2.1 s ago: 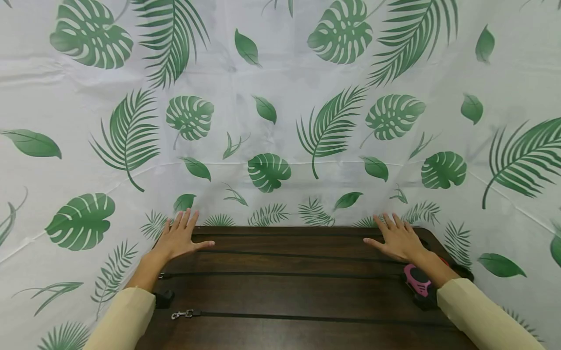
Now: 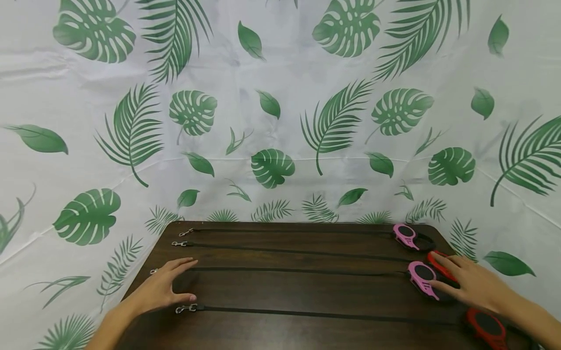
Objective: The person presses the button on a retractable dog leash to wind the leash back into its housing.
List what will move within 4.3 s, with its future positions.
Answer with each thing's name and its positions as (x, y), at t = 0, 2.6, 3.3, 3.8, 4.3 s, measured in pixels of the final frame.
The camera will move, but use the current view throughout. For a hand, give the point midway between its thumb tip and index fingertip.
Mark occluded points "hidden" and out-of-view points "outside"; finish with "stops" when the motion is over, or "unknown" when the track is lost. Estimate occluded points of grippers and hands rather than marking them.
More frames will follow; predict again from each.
red retractable dog leash: (491, 330) (484, 323) (490, 325) (486, 314) (479, 304)
left hand: (200, 279) (204, 305) (200, 299) (197, 292) (192, 281)

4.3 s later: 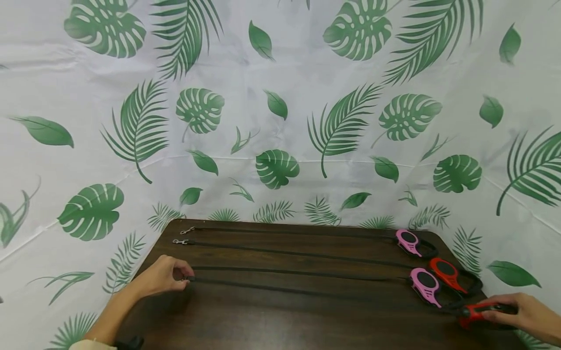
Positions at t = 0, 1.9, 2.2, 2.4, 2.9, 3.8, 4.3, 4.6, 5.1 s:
red retractable dog leash: (484, 313) (453, 263) (452, 262) (450, 260) (440, 260) (423, 262) (414, 262) (409, 261) (400, 262)
left hand: (193, 281) (174, 259) (173, 259) (174, 258) (177, 257) (189, 254) (196, 252) (200, 251) (209, 251)

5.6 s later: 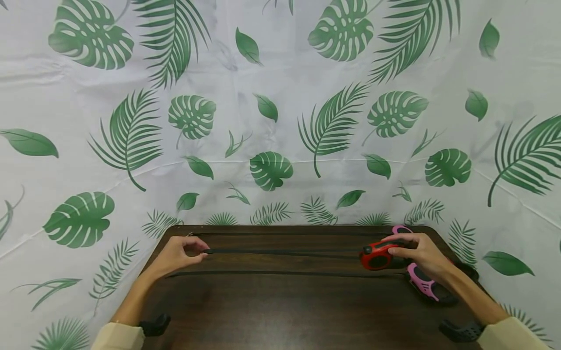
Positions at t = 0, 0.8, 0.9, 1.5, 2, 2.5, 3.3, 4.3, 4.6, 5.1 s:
red retractable dog leash: (383, 257) (373, 258) (371, 259) (361, 260) (353, 259) (343, 261) (329, 262) (309, 264) (307, 265) (305, 267)
left hand: (211, 254) (221, 255) (222, 255) (232, 255) (239, 256) (245, 257) (258, 258) (276, 260) (279, 261) (282, 263)
right hand: (389, 245) (378, 248) (377, 247) (366, 248) (357, 249) (348, 250) (334, 251) (315, 254) (312, 254) (310, 256)

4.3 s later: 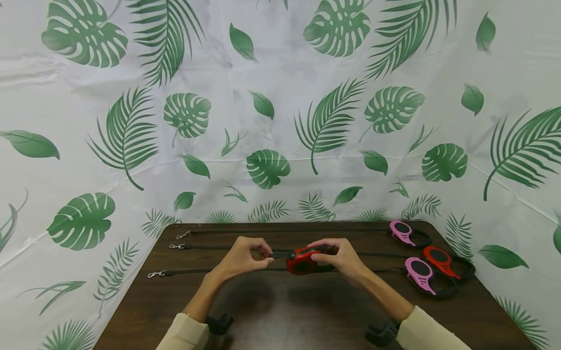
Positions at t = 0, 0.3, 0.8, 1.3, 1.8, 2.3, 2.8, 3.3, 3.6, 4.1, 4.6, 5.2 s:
red retractable dog leash: (307, 262) (304, 263) (302, 264) (302, 265) (300, 269) (289, 279) (277, 285) (274, 287) stops
left hand: (274, 258) (277, 259) (279, 260) (282, 263) (287, 267) (280, 274) (268, 276) (265, 280) (264, 283) (261, 285) (259, 284) (249, 275)
right hand: (313, 251) (310, 252) (308, 253) (307, 255) (304, 259) (293, 266) (282, 271) (281, 274) (280, 275) (280, 277) (282, 277) (298, 271)

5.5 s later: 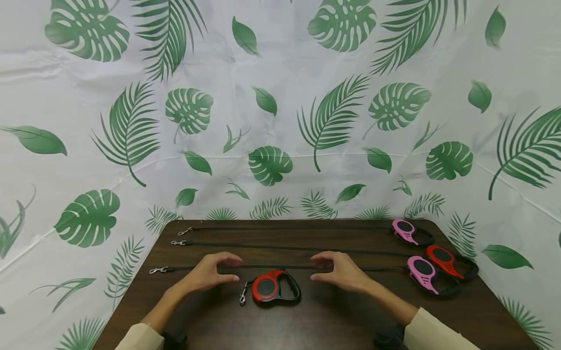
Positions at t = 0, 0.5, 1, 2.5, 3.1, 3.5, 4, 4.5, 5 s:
left hand: (243, 269) (227, 266) (214, 264) (185, 265) (178, 268) (178, 270) (176, 269) (175, 264) (176, 258)
right hand: (314, 267) (342, 264) (371, 267) (431, 281) (428, 283) (426, 284) (425, 282) (425, 279) (427, 270)

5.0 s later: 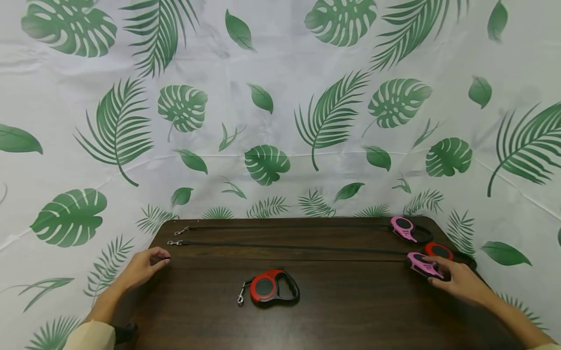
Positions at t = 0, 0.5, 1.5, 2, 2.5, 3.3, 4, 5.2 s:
pink retractable dog leash: (429, 267) (429, 262) (429, 259) (431, 259) (430, 260) (433, 258) (427, 254) (412, 253)
left hand: (172, 259) (169, 256) (162, 259) (161, 258) (159, 259) (161, 258) (167, 255) (183, 252)
right hand: (426, 269) (426, 262) (434, 244) (437, 243) (437, 247) (439, 243) (430, 245) (415, 241)

